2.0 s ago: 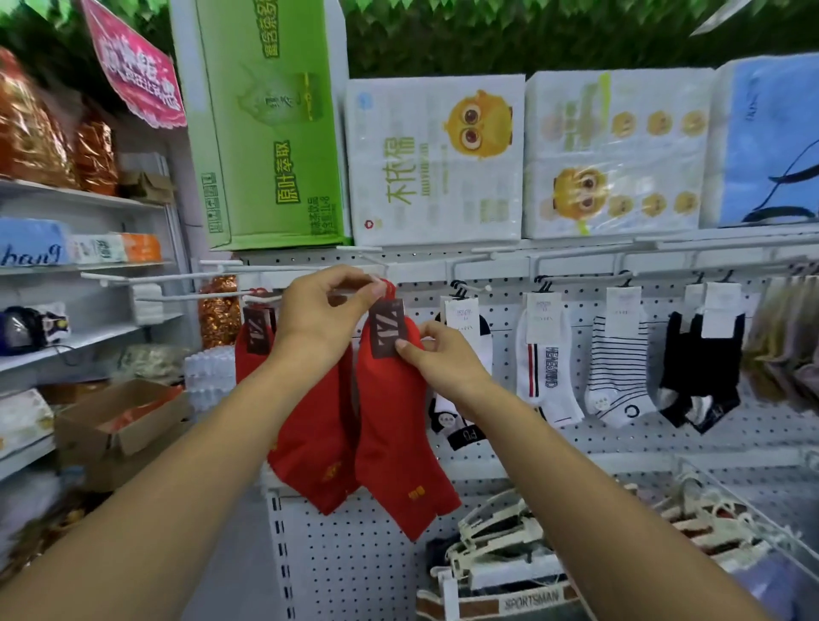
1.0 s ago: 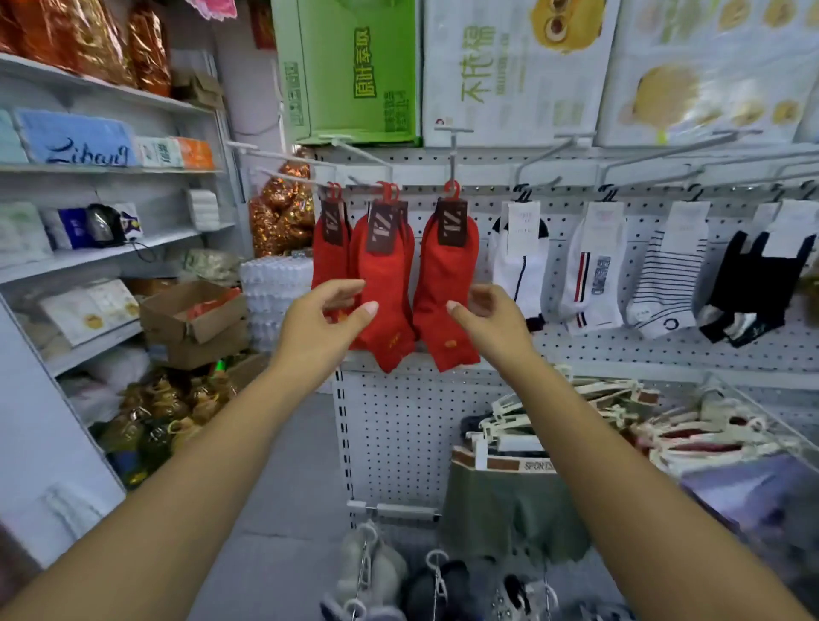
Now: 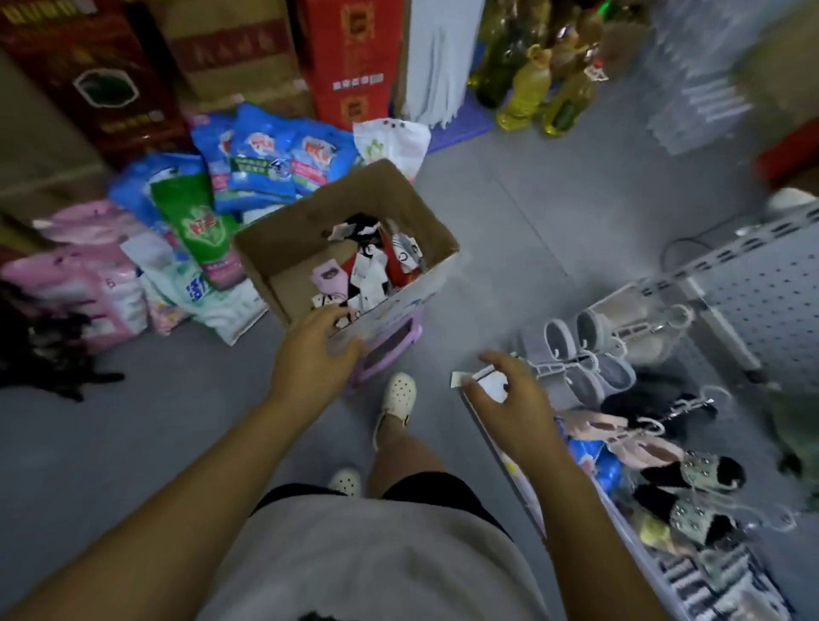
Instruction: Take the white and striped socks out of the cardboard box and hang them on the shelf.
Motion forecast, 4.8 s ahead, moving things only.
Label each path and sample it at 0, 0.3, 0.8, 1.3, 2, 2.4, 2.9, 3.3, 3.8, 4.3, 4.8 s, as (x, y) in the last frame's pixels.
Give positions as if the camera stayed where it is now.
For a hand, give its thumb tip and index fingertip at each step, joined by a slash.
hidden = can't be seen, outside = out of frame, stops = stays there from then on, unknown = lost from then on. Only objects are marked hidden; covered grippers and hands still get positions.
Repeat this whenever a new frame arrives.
white socks with black line and cuff: (369, 275) (369, 275) (369, 274) (367, 274) (340, 272) (335, 280) (324, 262) (379, 297) (594, 505) outside outside
black-and-white striped socks: (406, 250) (406, 250) (406, 250) (406, 250) (406, 250) (404, 249) (400, 242) (448, 302) (602, 569) outside outside
left hand: (359, 341)/(351, 318) (328, 311)/(309, 297) (276, 300)/(284, 314) (275, 290)/(268, 303) (316, 254)/(323, 268) (313, 266)/(317, 277) (314, 236)/(313, 239) (380, 287)/(383, 266) (622, 486)/(620, 484) outside outside
right hand: (467, 384)/(476, 359) (412, 300)/(415, 285) (363, 268)/(378, 266) (366, 263)/(375, 270) (392, 247)/(400, 257) (404, 241)/(398, 245) (413, 218)/(406, 230) (476, 275)/(465, 285) (679, 570)/(672, 582) outside outside

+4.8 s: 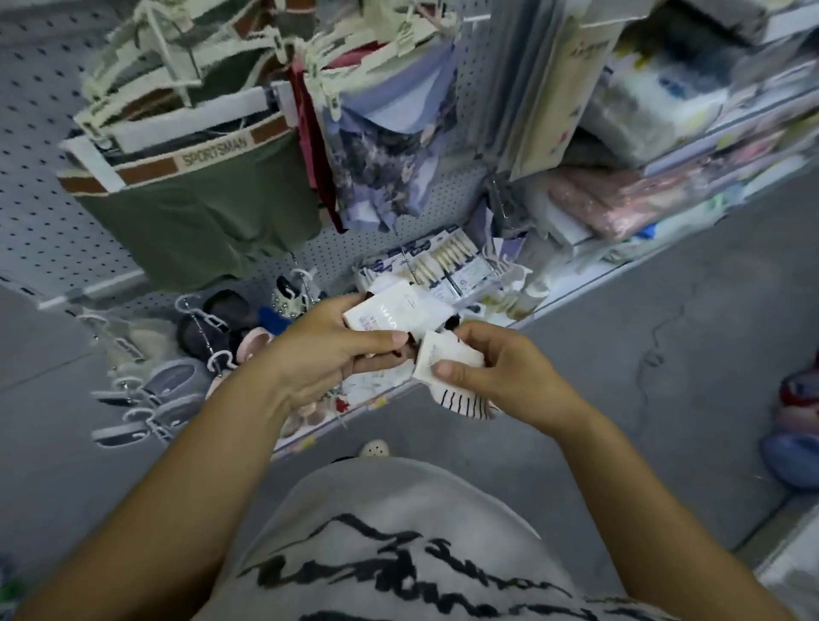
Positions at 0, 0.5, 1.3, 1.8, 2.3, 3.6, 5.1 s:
white socks with black line and cuff: (399, 314) (456, 217) outside outside outside outside hidden
black-and-white striped socks: (454, 378) (513, 260) (528, 2) outside outside outside outside
left hand: (401, 342)/(403, 316) (434, 234)/(427, 217) outside outside outside unknown
right hand: (434, 367)/(438, 353) (516, 216)/(507, 226) outside outside outside outside outside

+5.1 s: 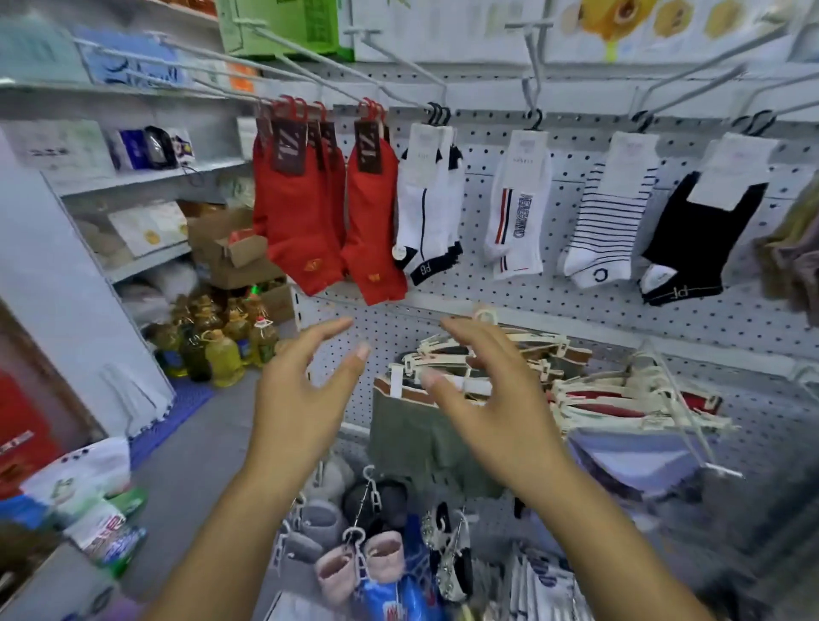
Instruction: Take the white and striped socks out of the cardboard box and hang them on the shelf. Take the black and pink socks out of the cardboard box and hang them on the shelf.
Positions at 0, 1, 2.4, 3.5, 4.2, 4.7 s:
left hand: (366, 345)/(357, 319) outside outside outside outside outside
right hand: (425, 371)/(437, 321) outside outside outside outside outside

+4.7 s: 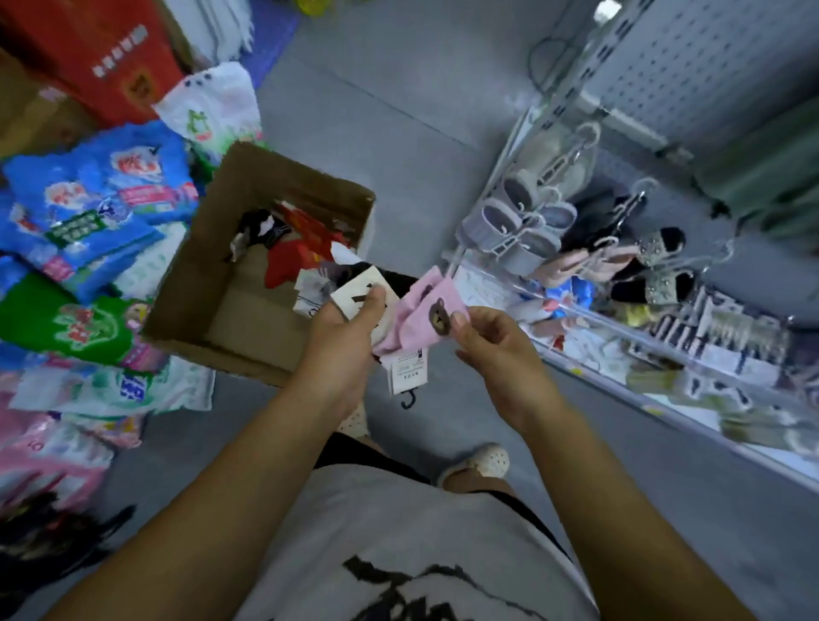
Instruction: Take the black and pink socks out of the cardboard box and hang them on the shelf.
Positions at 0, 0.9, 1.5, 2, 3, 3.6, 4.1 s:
pink bear socks: (416, 314) outside outside outside outside outside outside
black socks with white tag: (399, 335) outside outside outside outside outside outside
left hand: (378, 286)/(389, 291) outside outside outside outside outside outside
right hand: (453, 318)/(459, 322) outside outside outside outside outside outside

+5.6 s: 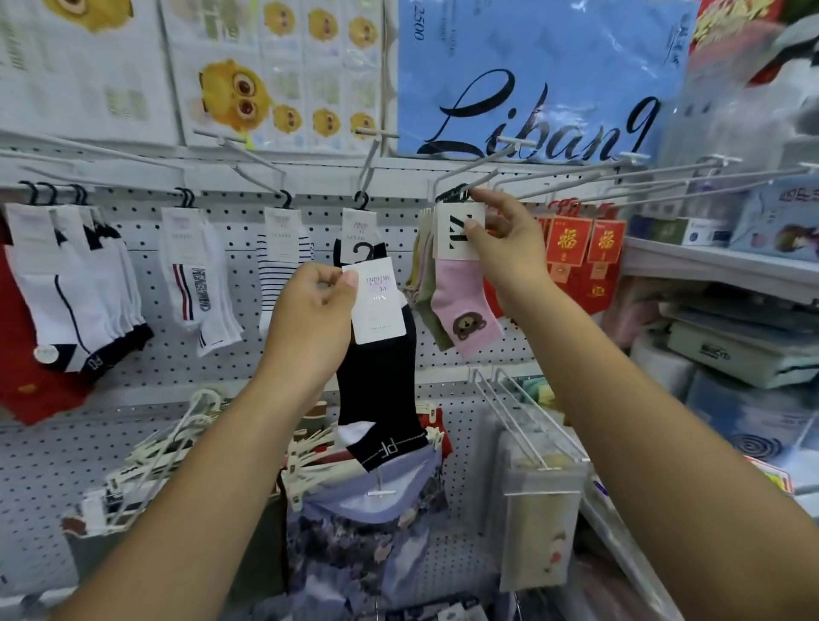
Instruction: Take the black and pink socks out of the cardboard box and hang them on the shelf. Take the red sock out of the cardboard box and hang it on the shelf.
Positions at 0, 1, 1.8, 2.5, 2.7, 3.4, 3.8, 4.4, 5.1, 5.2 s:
black socks with white tag: (377, 371) (374, 299) (369, 289) (350, 288) (350, 288) hidden hidden hidden hidden hidden
left hand: (346, 267)/(352, 280) (297, 194)/(266, 178) (295, 210)/(275, 184) (258, 365)/(254, 311) (232, 505)/(223, 430) unknown
right hand: (471, 226)/(472, 195) (383, 221)/(382, 195) (372, 227)/(370, 196) (332, 346)/(342, 301) (314, 499)/(321, 432) outside unknown

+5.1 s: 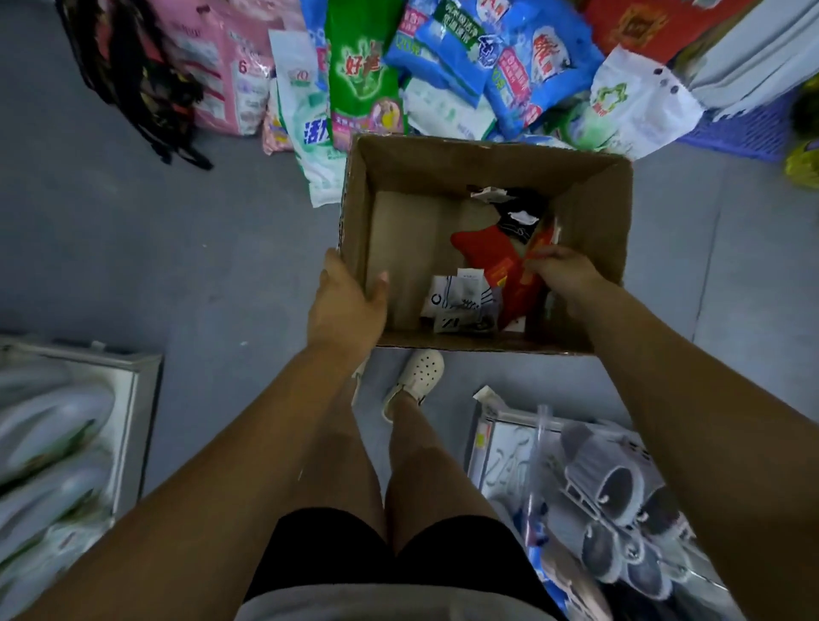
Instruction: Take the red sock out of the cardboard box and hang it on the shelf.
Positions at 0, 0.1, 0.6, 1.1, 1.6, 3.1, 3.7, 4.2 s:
red socks with gold fortune tag and round sticker: (527, 279) (526, 276) (507, 275) (503, 278) (549, 246) outside outside outside
red socks with gold fortune tag: (486, 251) (486, 251) (486, 251) (486, 251) (486, 251) (515, 411) outside outside
left hand: (383, 271)/(347, 257) (375, 265)/(349, 260) (372, 267)/(347, 263) (382, 272)/(348, 262) (394, 271)/(342, 255) outside/(603, 560) outside outside
right hand: (522, 262)/(525, 254) (514, 260)/(518, 263) (505, 271)/(526, 248) (495, 269)/(507, 255) (543, 235)/(565, 224) outside outside outside

